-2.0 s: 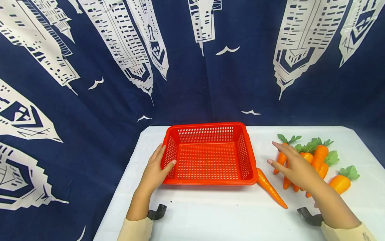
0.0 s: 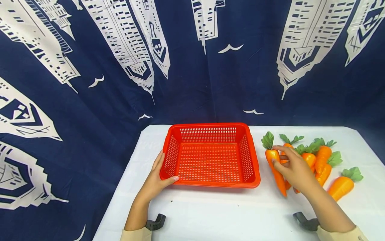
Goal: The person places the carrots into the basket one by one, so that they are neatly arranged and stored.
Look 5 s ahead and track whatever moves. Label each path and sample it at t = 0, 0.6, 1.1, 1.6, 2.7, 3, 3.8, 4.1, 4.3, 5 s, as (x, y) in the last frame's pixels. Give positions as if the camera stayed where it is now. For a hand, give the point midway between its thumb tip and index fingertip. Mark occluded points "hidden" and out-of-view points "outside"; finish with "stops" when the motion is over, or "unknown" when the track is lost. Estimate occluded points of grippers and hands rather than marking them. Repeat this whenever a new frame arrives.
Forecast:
orange toy carrot with green leaves: (276, 169) (259, 152) (233, 138) (213, 137) (209, 162) stops
right hand: (276, 155) (259, 136) (237, 125) (217, 125) (210, 152) (209, 153) (213, 131) (219, 126) (223, 123) (254, 117)

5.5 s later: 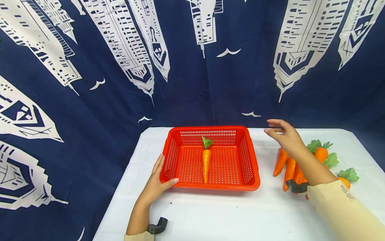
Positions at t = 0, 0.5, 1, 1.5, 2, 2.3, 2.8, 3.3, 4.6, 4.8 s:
orange toy carrot with green leaves: (282, 160) (282, 160) (283, 159) (283, 159) (281, 158) (278, 155) (274, 147) (261, 138) (217, 144) (215, 147)
right hand: (270, 125) (280, 135) (286, 145) (286, 149) (285, 149) (282, 146) (280, 136) (266, 126) (221, 133) (219, 137)

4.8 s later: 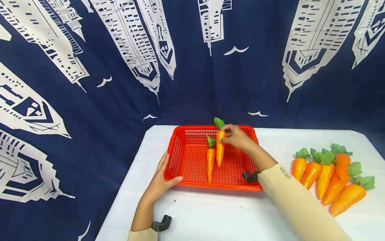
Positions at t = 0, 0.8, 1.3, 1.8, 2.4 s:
orange toy carrot with green leaves: (220, 147) (218, 160) (217, 164) stops
right hand: (224, 136) (224, 150) (222, 153) (223, 147) (225, 130)

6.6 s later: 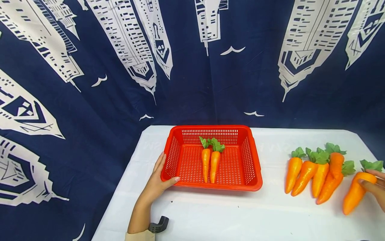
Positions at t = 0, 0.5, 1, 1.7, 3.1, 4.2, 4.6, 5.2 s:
orange toy carrot with green leaves: (357, 191) (345, 176) (317, 162) (277, 146) (215, 141) (207, 161) stops
right hand: (364, 172) (358, 159) (327, 145) (283, 128) (220, 129) (211, 150) (211, 154) (213, 146)

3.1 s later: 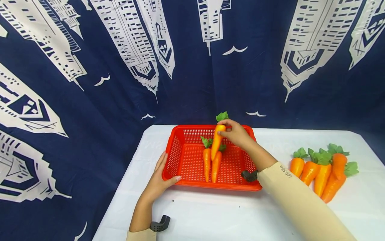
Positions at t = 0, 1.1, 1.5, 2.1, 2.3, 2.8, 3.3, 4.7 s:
orange toy carrot with green leaves: (217, 141) (209, 161) stops
right hand: (222, 129) (213, 150) (213, 154) (215, 146) (215, 140) (223, 130) (242, 122) (339, 136)

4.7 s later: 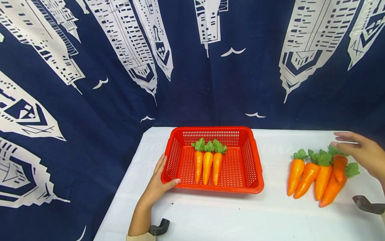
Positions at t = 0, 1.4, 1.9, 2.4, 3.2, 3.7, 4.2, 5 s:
orange toy carrot with green leaves: (339, 167) (340, 165) (346, 158) (331, 148) (297, 146) (272, 144) (246, 143) (229, 140)
right hand: (339, 137) (349, 153) (353, 142) (341, 133) (302, 130) (276, 130) (250, 128) (232, 128)

